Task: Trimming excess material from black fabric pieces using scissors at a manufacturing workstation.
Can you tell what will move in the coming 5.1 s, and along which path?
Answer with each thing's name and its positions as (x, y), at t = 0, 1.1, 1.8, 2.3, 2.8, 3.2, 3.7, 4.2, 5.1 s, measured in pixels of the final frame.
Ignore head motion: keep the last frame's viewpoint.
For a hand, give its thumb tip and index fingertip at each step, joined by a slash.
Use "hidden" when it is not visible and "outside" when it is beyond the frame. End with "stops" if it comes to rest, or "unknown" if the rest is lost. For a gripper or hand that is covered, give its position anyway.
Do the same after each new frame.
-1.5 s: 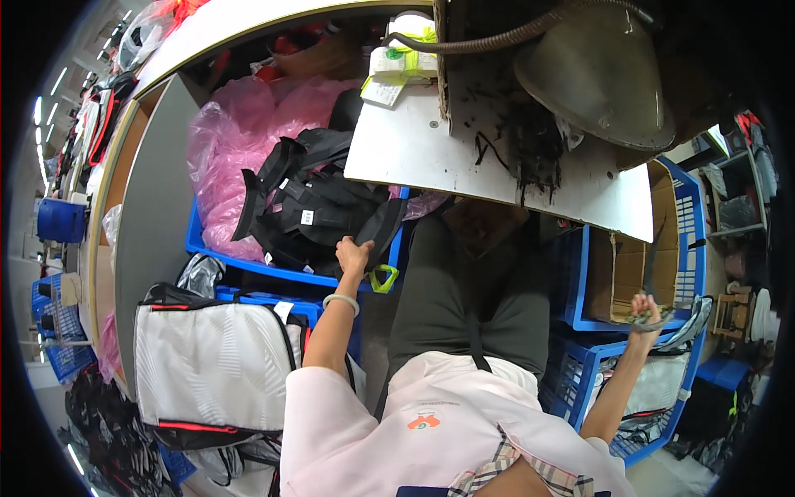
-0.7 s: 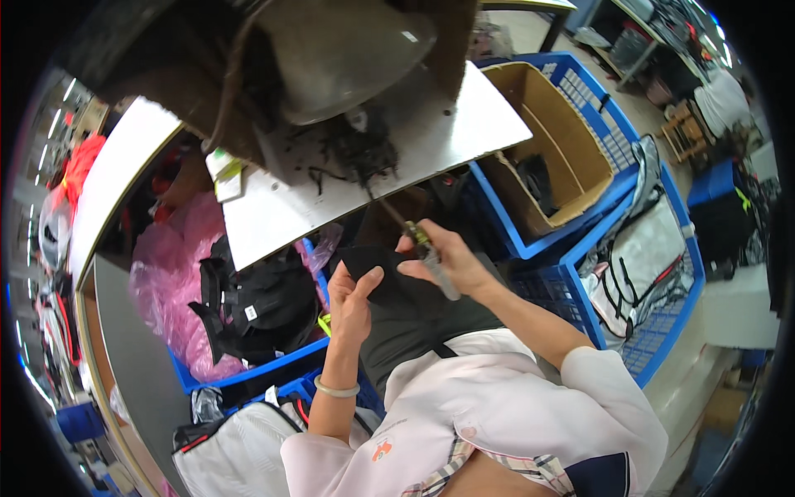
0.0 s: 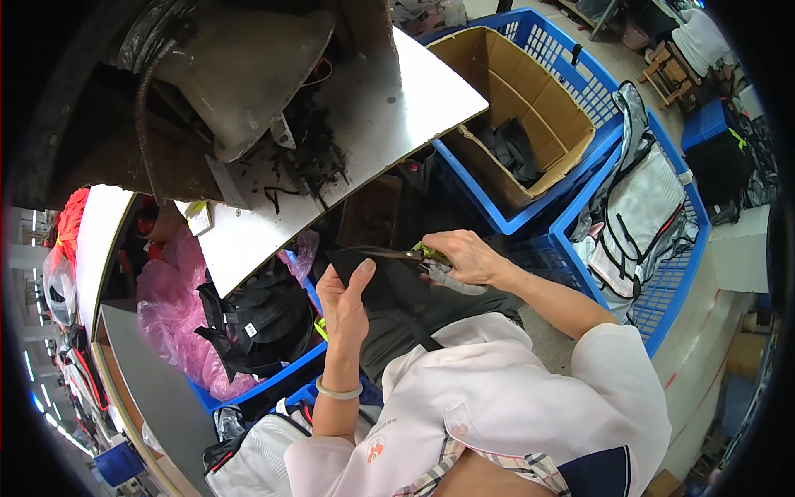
large scissors with wrapped handles: (419, 257) (411, 245) (436, 213) (445, 219) (436, 245) (426, 257) (423, 259) (418, 257) (437, 217)
curved black fabric piece: (390, 283) (378, 277) (317, 209) (406, 257) (401, 323) (402, 324) (396, 322) (390, 322) (308, 238)
left hand: (369, 264)/(367, 258) (360, 255)/(360, 249) (302, 169)/(297, 155) (367, 284)/(389, 262) (375, 253)/(376, 242) (378, 256)/(376, 243) (372, 254)/(371, 244) (375, 257)/(376, 247) (273, 161)/(266, 151)
right hand: (427, 277)/(432, 251) (414, 270)/(425, 255) (427, 234)/(448, 235) (420, 244)/(433, 233) (426, 270)/(447, 254) (429, 281)/(438, 255) (429, 277)/(441, 264) (427, 275)/(434, 260) (427, 238)/(450, 239)

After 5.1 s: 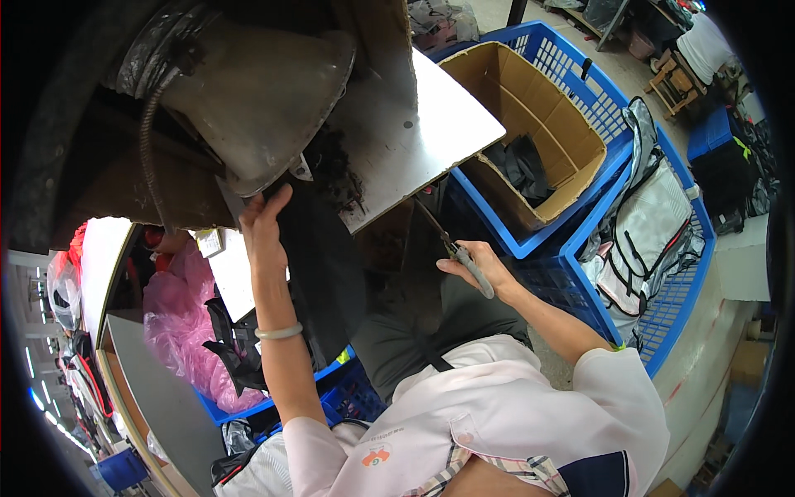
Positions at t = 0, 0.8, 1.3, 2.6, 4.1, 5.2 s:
large scissors with wrapped handles: (451, 245) (556, 174) (540, 208) (453, 257) (432, 279) (456, 243)
curved black fabric piece: (323, 267) (538, 136) hidden hidden hidden hidden
curved black fabric piece: hidden hidden (285, 326) (414, 328) (411, 355) (332, 285)
left hand: (286, 189)/(278, 177) (307, 331)/(307, 330) (270, 337)/(265, 346) (372, 249)/(372, 244) (398, 287)/(401, 281) (298, 215)/(299, 213)
right hand: (441, 266)/(463, 266) (552, 156)/(548, 147) (531, 196)/(538, 194) (439, 280)/(460, 260) (436, 296)/(449, 280) (447, 261)/(464, 264)

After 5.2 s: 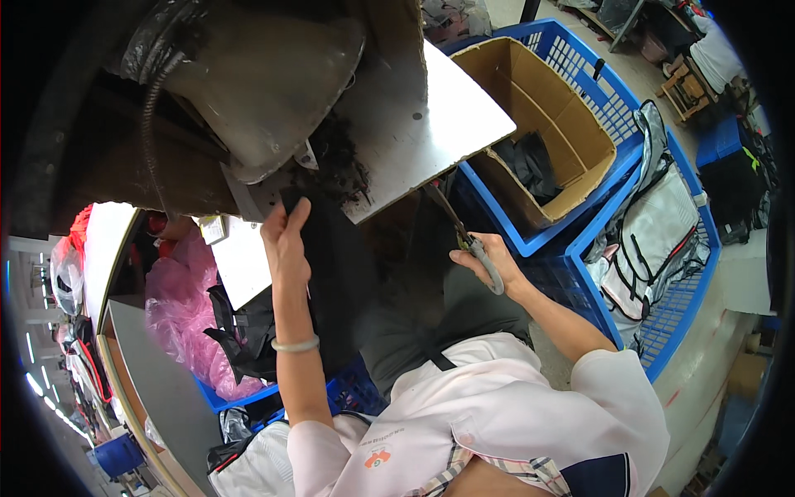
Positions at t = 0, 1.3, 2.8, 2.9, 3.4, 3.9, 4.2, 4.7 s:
large scissors with wrapped handles: (465, 237) (441, 258) (430, 285) (428, 278) (464, 237) (469, 221) (454, 232) (608, 160)
curved black fabric piece: (338, 273) (392, 301) (409, 321) (404, 313) (329, 228) (444, 234) (440, 237) (542, 147)
left hand: (306, 201)/(306, 200) (401, 297)/(398, 290) (402, 295)/(404, 287) (397, 288)/(398, 281) (301, 178)/(292, 159) (405, 209)/(401, 203) (377, 237)/(380, 235) (270, 313)/(278, 320)
right hand: (455, 254)/(472, 258) (426, 281)/(449, 273) (434, 296)/(447, 283) (437, 297)/(449, 286) (453, 259)/(475, 262) (461, 227)/(452, 228) (432, 268)/(436, 240) (587, 139)/(591, 141)

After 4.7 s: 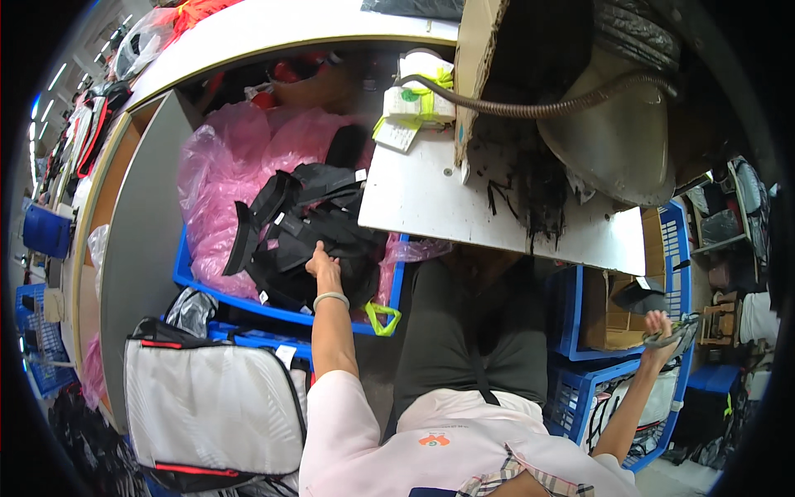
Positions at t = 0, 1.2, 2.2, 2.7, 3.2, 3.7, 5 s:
large scissors with wrapped handles: (668, 334) (505, 320) (531, 341) (531, 348) (530, 348) (546, 324) (558, 324)
curved black fabric piece: (329, 242) (483, 358) (526, 358) (526, 365) (517, 370) (515, 335) (502, 370)
left hand: (322, 241)/(321, 252) (474, 315)/(481, 300) (527, 332)/(524, 328) (527, 339)/(527, 333) (529, 343)/(530, 334) (528, 304)/(528, 295) (544, 358)/(557, 343)
right hand: (667, 313)/(667, 316) (478, 340)/(499, 317) (526, 359)/(539, 344) (525, 364)/(540, 356) (524, 363)/(535, 358) (535, 337)/(544, 340) (530, 336)/(542, 329)

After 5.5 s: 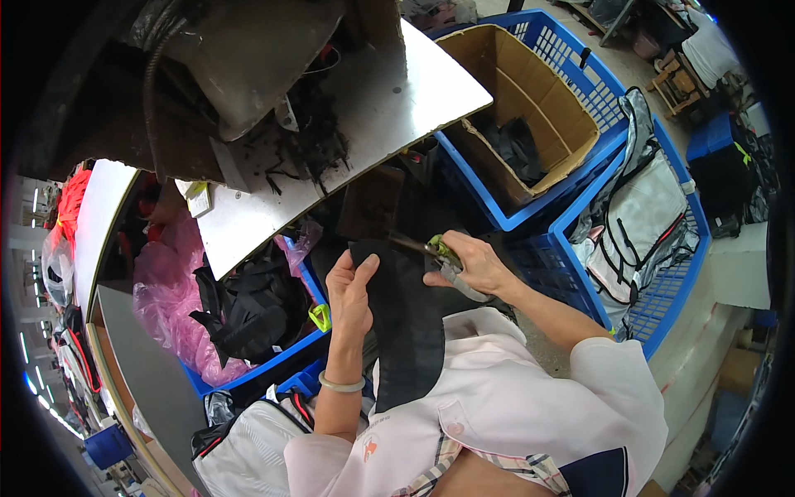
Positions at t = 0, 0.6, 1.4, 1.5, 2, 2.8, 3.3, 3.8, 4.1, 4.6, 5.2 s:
large scissors with wrapped handles: (436, 253) (429, 264) (419, 254) (415, 251) (436, 211) (506, 155) (518, 179) (369, 227) (423, 225) (423, 244) (419, 249)
curved black fabric piece: (406, 323) (402, 324) (386, 322) (380, 310) (305, 223) (470, 181) hidden hidden hidden hidden hidden
curved black fabric piece: hidden hidden hidden hidden hidden hidden (260, 301) (360, 289) (387, 297) (397, 314) (393, 319)
left hand: (378, 259)/(380, 250) (378, 263)/(375, 251) (380, 258)/(383, 248) (374, 249)/(377, 240) (283, 152)/(279, 142) (335, 245)/(340, 240) (282, 308)/(279, 303) (318, 215)/(312, 209) (356, 231)/(353, 216) (369, 244)/(367, 230) (377, 256)/(378, 247)
right hand: (427, 282)/(447, 256) (425, 295)/(450, 271) (414, 279)/(439, 258) (411, 276)/(437, 260) (425, 227)/(454, 233) (478, 165)/(481, 156) (510, 159)/(513, 164) (346, 268)/(364, 250) (406, 249)/(427, 244) (423, 266)/(438, 248) (426, 266)/(438, 251)

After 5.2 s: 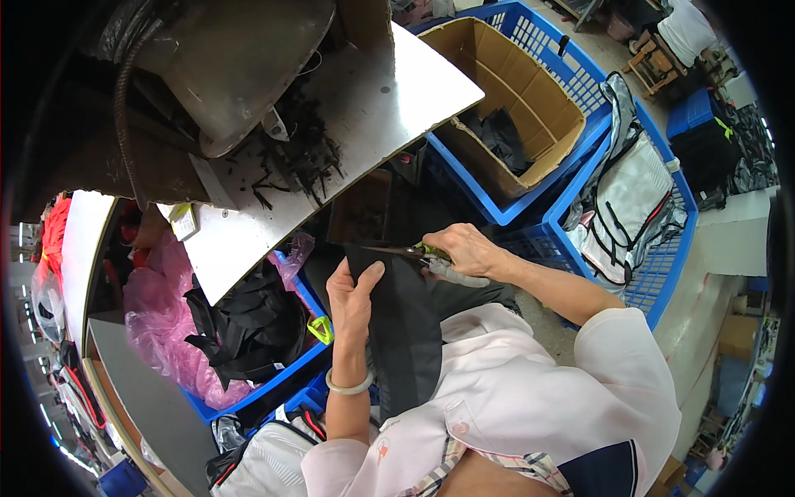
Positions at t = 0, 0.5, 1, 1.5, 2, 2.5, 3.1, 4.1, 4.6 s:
large scissors with wrapped handles: (420, 253) (420, 254) (445, 201) (425, 191) (427, 213) (425, 265) (417, 263) (406, 261) (424, 211)
curved black fabric piece: (404, 329) (399, 327) (307, 238) (337, 241) (410, 261) (396, 297) (395, 292) (385, 294) (324, 246)
left hand: (381, 267)/(380, 257) (382, 268)/(383, 256) (278, 167)/(278, 156) (322, 172)/(324, 168) (406, 314)/(393, 261) (367, 276)/(364, 274) (371, 270)/(368, 272) (360, 269)/(360, 264) (299, 214)/(297, 204)
right hand: (429, 271)/(439, 254) (426, 273)/(435, 258) (433, 220)/(457, 223) (406, 215)/(411, 203) (410, 246)/(426, 239) (429, 286)/(431, 253) (428, 272)/(430, 257) (414, 277)/(426, 262) (414, 230)/(438, 229)

